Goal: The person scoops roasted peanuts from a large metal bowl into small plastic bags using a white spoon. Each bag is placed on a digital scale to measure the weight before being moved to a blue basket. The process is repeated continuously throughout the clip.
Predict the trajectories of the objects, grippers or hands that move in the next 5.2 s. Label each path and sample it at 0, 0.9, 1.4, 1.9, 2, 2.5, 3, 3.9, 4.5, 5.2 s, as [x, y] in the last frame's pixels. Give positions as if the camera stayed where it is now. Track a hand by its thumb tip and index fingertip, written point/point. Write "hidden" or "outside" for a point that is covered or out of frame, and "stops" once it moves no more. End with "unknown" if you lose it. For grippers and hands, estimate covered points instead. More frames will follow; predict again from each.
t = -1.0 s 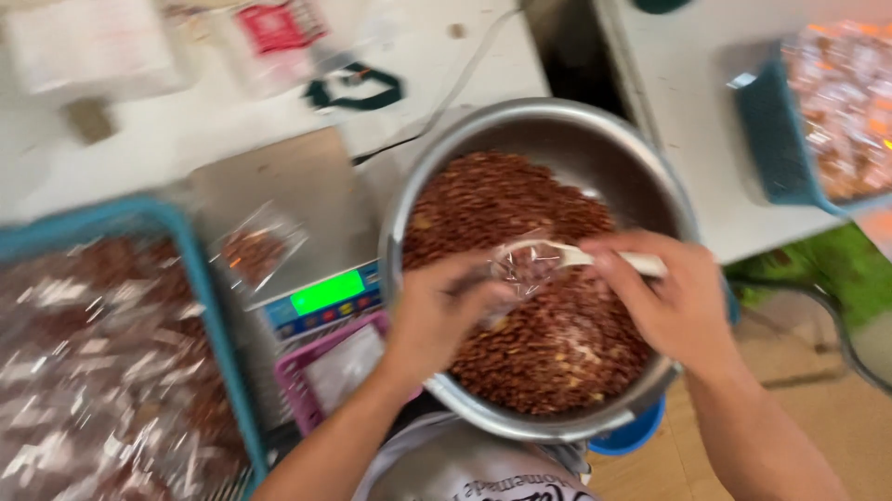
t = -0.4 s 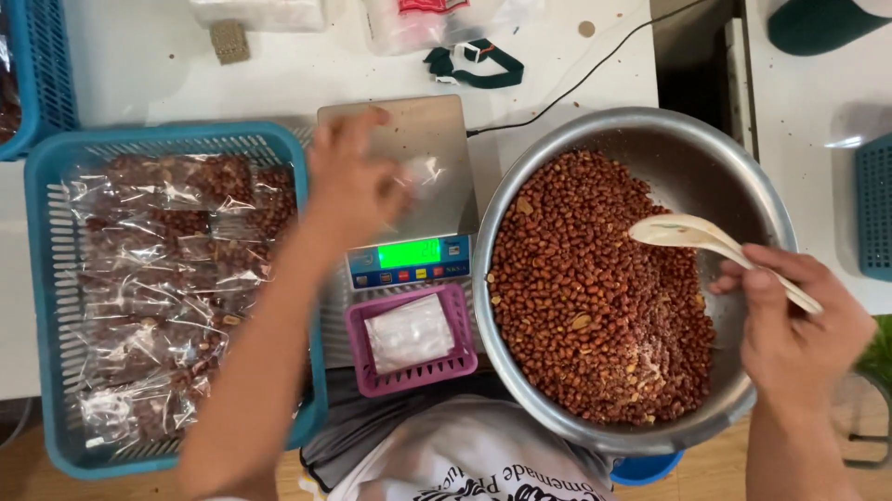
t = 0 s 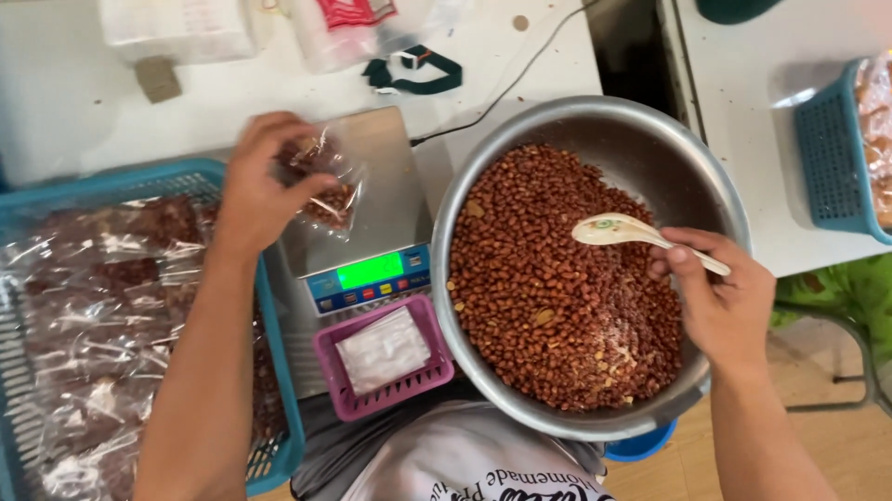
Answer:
white plastic spoon: [641, 232] [614, 287] [606, 276] [598, 271] [599, 271] [596, 280] [610, 269] [574, 211] [596, 215] [609, 175]
small clear bag of peanuts: [332, 195] [332, 195] [332, 195] [332, 195] [332, 195] [332, 195] [332, 195] [441, 293] [479, 282] [131, 396]
small clear bag of peanuts: [295, 157] [569, 289] [580, 298] [572, 314] [560, 314] [546, 314] [314, 166] [306, 197] stops
left hand: [336, 176]/[316, 137] [578, 302]/[585, 261] [580, 294]/[603, 277] [570, 279]/[587, 270] [562, 281]/[573, 264] [545, 296]/[558, 271] [330, 151]/[320, 158] [455, 323]/[429, 241] [494, 317]/[482, 236] [164, 374]/[108, 362]
right hand: [675, 245]/[663, 236] [626, 318]/[600, 300] [627, 309]/[604, 288] [615, 303]/[599, 273] [616, 304]/[597, 275] [615, 314]/[586, 289] [637, 295]/[628, 272] [596, 210]/[586, 206] [626, 220]/[611, 215] [646, 203]/[638, 192]

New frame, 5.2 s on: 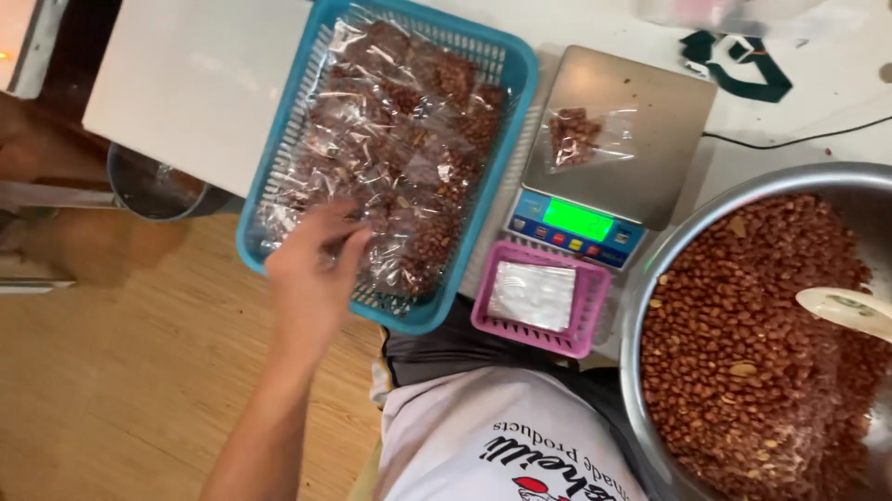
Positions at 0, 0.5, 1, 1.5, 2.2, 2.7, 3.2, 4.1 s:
white plastic spoon: [853, 309] outside [871, 280] outside outside outside outside outside
small clear bag of peanuts: [583, 138] [583, 138] [583, 138] [583, 138] [583, 138] [583, 138] [583, 138] [798, 382]
small clear bag of peanuts: hidden hidden hidden [645, 346] [876, 401] [763, 290] [650, 92] [669, 158]
left hand: [384, 239]/[359, 204] [439, 304]/[425, 281] [537, 340]/[522, 328] [641, 342]/[639, 332] [833, 391]/[838, 352] [728, 274]/[729, 287] [645, 123]/[653, 90] [834, 418]/[865, 395]
right hand: [881, 365]/[879, 348] outside outside/[884, 287] outside outside outside outside [890, 459]/[876, 421]

